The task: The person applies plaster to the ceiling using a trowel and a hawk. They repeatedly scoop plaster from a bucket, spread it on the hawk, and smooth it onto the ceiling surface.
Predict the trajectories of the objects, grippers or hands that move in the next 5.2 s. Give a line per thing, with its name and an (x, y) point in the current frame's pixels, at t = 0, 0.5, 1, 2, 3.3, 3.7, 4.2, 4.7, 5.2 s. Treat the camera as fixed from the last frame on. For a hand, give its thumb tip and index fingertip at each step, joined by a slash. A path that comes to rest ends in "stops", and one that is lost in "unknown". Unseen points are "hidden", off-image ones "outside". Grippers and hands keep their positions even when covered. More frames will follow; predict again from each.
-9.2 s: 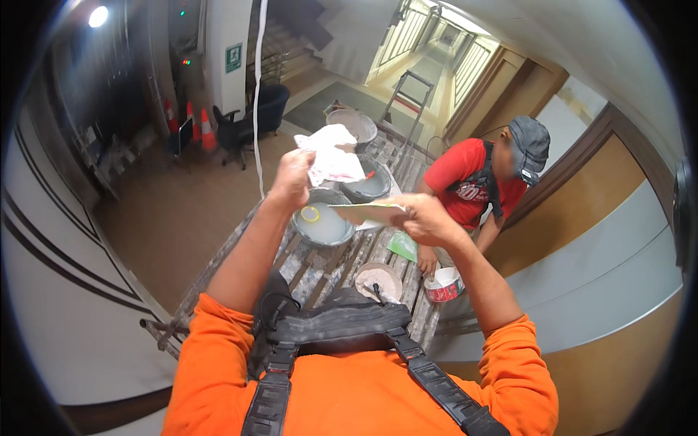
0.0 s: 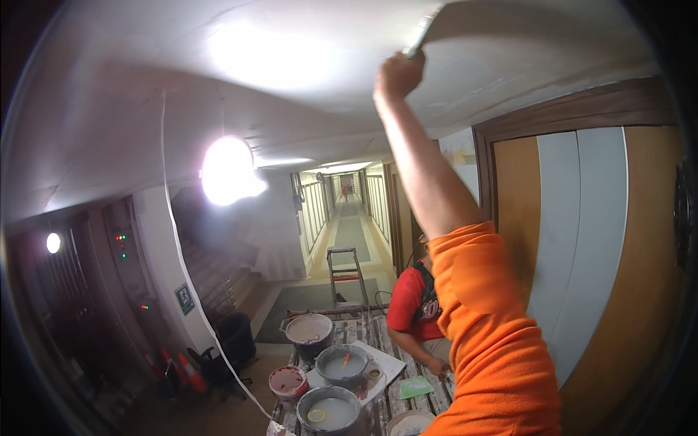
pink plaster-covered scraper: hidden hidden hidden (284, 434) (284, 428) (283, 427) (281, 431) (287, 419) hidden
green and white plastic scraper: (423, 31) (404, 70) (495, 48) (349, 50) (250, 105) (436, 121) (410, 43) (353, 143) (544, 96)
right hand: (401, 55)/(413, 46) (403, 94)/(408, 86) (481, 61)/(488, 55) (304, 87)/(303, 82) (277, 148)/(283, 155) (437, 138)/(434, 137) (392, 65)/(401, 51) (348, 167)/(342, 165) (537, 102)/(542, 101)

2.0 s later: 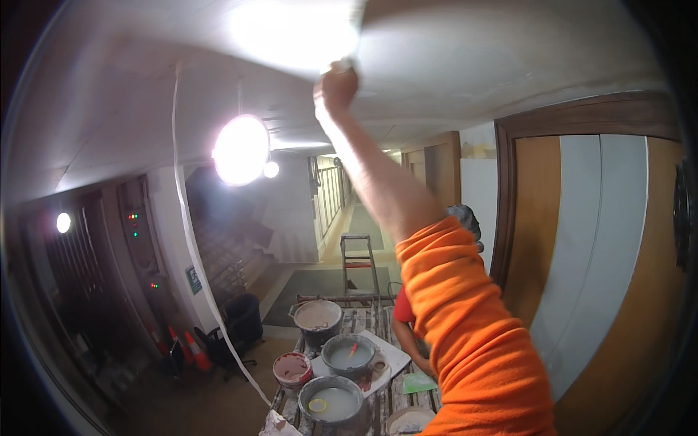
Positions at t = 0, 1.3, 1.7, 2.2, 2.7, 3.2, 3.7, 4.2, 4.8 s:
pink plaster-covered scraper: (279, 425) (279, 420) (278, 418) (276, 423) (282, 410) hidden hidden hidden hidden
green and white plastic scraper: (353, 33) (249, 86) (441, 109) (418, 28) (355, 128) (551, 91) (526, 57) (290, 92) (431, 409)
left hand: outside (261, 431)/(268, 427) (257, 429)/(266, 425) outside outside/(250, 434) (248, 428)/(255, 424) outside/(265, 432) (265, 432)/(275, 430) (280, 412)/(288, 409)
right hand: (306, 69)/(305, 64) (276, 131)/(282, 139) (442, 126)/(439, 125) (398, 49)/(408, 36) (349, 152)/(343, 151) (543, 97)/(548, 96) (513, 70)/(517, 61) (333, 118)/(327, 102) (422, 398)/(417, 392)

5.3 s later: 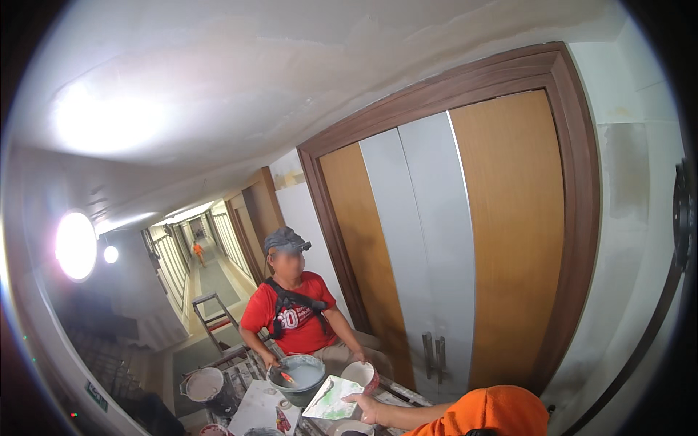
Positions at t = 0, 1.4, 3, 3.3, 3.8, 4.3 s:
green and white plastic scraper: (334, 399) (289, 424) outside outside outside outside
right hand: (342, 400)/(337, 399) (303, 419)/(293, 418) outside outside outside outside

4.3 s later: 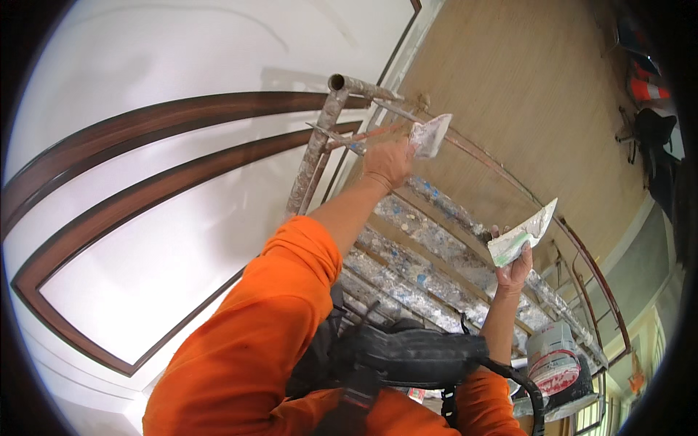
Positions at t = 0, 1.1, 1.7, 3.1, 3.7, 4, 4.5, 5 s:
green and white plastic scraper: (521, 235) (51, 305) (38, 309) hidden hidden hidden hidden hidden
left hand: (415, 146)/(405, 144) (209, 282)/(206, 272) unknown
right hand: (527, 246)/(522, 225) (97, 380)/(51, 264) (53, 343)/(36, 292) unknown

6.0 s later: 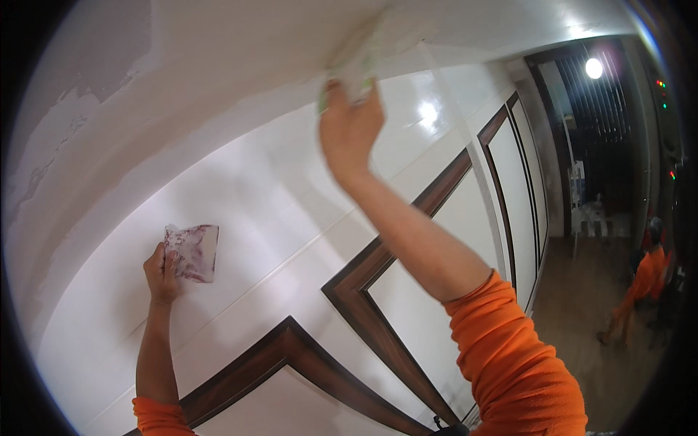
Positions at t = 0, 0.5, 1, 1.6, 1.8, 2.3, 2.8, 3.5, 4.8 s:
pink plaster-covered scraper: (192, 252) (186, 254) (191, 252) (192, 252) (191, 254) (194, 248) (193, 250) (382, 313) (349, 302)
green and white plastic scraper: (351, 65) (312, 74) (345, 68) (377, 92) (374, 64) (269, 72) (317, 72) (482, 288) (426, 315)
left hand: (169, 252)/(170, 250) (167, 251)/(170, 251) (168, 252)/(168, 251) (171, 249)/(172, 255) (169, 250)/(168, 256) (173, 248)/(171, 251) (171, 249)/(169, 252) (368, 329)/(368, 312) (315, 314)/(323, 304)
right hand: (337, 89)/(352, 72) (300, 111)/(332, 78) (333, 99)/(353, 72) (366, 106)/(375, 97) (358, 75)/(369, 66) (254, 121)/(276, 72) (296, 104)/(319, 81) (475, 315)/(479, 299) (457, 326)/(443, 305)

